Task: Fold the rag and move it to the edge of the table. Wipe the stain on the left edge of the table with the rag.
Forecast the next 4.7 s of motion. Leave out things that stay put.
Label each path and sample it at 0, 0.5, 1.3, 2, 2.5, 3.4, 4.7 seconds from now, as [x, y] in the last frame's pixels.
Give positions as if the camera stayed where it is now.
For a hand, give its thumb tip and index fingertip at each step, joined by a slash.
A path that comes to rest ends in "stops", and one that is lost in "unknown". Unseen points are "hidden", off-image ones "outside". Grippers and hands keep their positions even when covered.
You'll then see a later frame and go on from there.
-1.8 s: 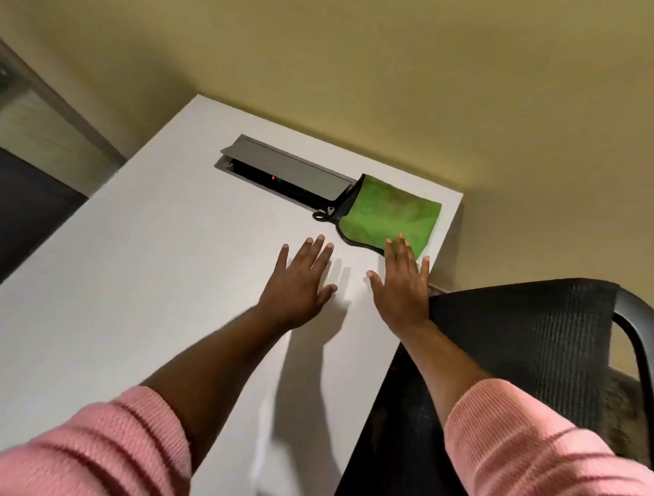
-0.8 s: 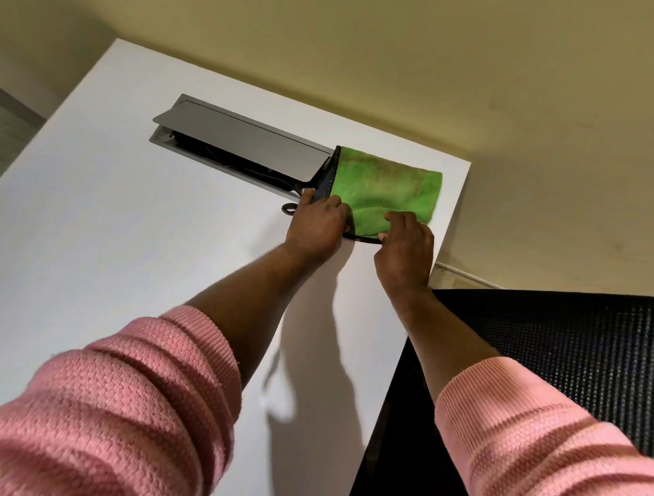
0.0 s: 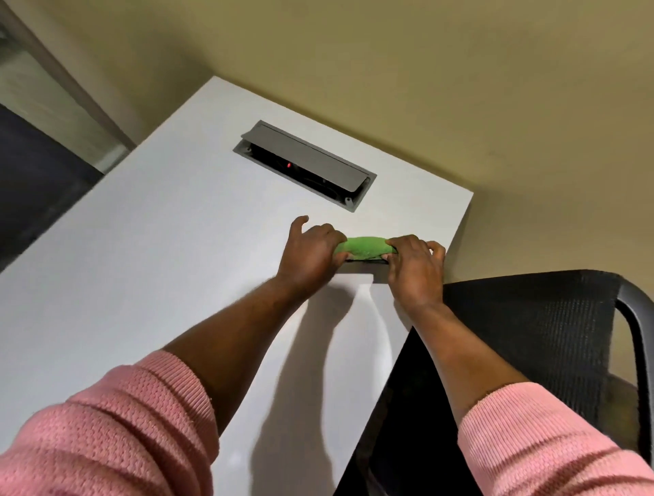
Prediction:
green rag with black trim: [365, 248] [208, 408] outside outside outside outside outside
left hand: [346, 253]/[340, 245] [181, 421]/[176, 402] outside outside outside outside outside
right hand: [394, 258]/[391, 245] [263, 383]/[256, 375] outside outside outside outside outside

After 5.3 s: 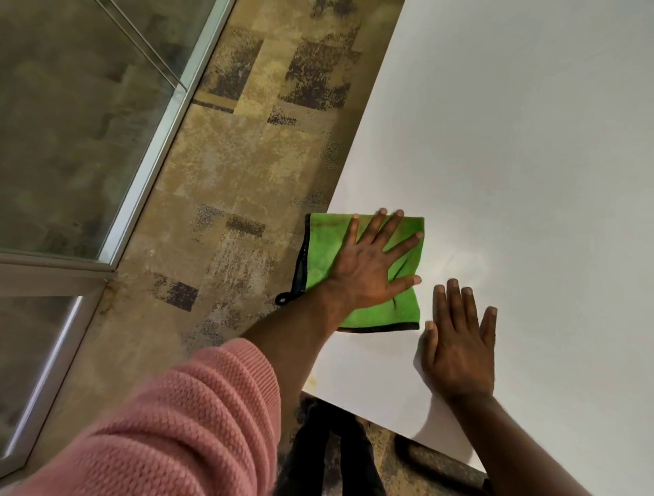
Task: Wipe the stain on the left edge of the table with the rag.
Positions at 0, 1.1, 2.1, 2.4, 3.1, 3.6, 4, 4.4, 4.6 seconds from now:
green rag with black trim: [363, 272] [341, 305] [321, 343] [305, 350] [367, 395] [330, 376] [335, 377] [298, 354] [294, 351]
left hand: [413, 274]/[413, 233] [379, 274]/[343, 241] [369, 345]/[333, 310] [340, 340]/[303, 316] [394, 381]/[363, 353] [328, 353]/[314, 333] [398, 381]/[356, 348] [350, 358]/[316, 329] [337, 344]/[302, 319]

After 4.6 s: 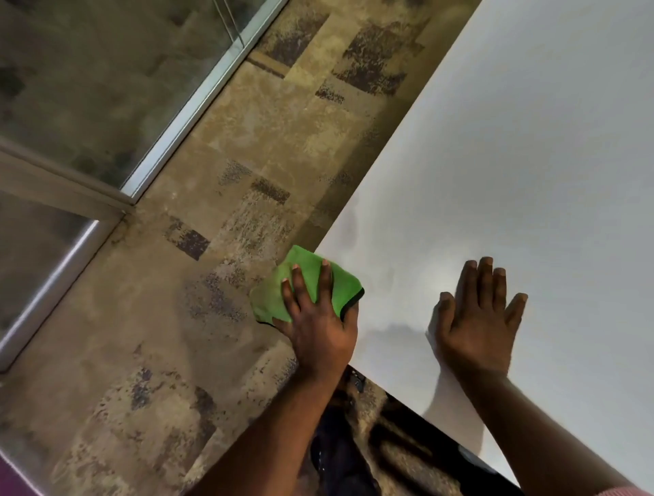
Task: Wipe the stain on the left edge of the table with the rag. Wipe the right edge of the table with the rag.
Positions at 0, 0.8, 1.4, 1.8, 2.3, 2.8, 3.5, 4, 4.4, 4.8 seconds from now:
green rag with black trim: [308, 294] [363, 200] [371, 233] [329, 250] [323, 328] [378, 333] [430, 348] [449, 358] [442, 364] [487, 346]
left hand: [353, 296]/[322, 265] [400, 211]/[394, 174] [423, 265]/[430, 226] [354, 259]/[347, 221] [378, 354]/[354, 317] [435, 393]/[451, 344] [394, 249]/[419, 222] [394, 245]/[418, 218] stops
right hand: [453, 297]/[480, 266] [452, 298]/[479, 266] [452, 296]/[479, 266] [453, 296]/[478, 266] [453, 296]/[479, 266] [502, 303]/[504, 275] [373, 321]/[425, 307] [413, 307]/[466, 305] [400, 303]/[448, 300] [450, 298]/[500, 296]

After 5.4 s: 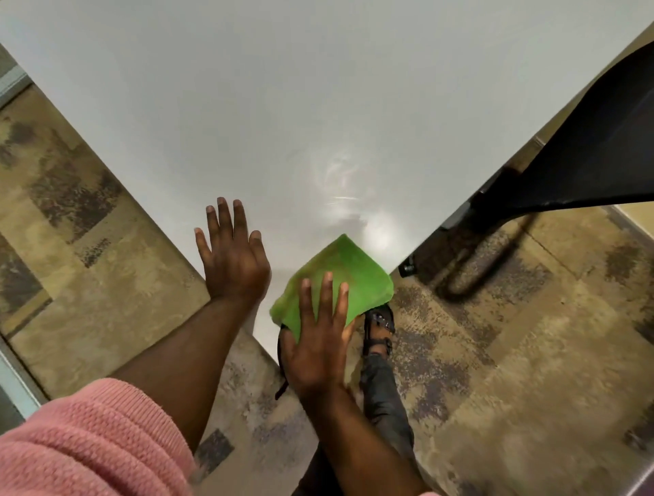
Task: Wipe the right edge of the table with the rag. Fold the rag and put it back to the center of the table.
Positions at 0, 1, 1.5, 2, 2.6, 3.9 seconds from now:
green rag with black trim: [331, 297] [326, 281] [332, 286] [327, 289] [335, 294] outside
left hand: [249, 235]/[229, 204] [250, 233]/[233, 208] [284, 270]/[274, 237] [282, 291]/[291, 257] [287, 286]/[291, 265] outside
right hand: [285, 328]/[308, 279] [272, 320]/[277, 270] [354, 305]/[358, 273] [346, 306]/[356, 285] [386, 289]/[383, 293] outside

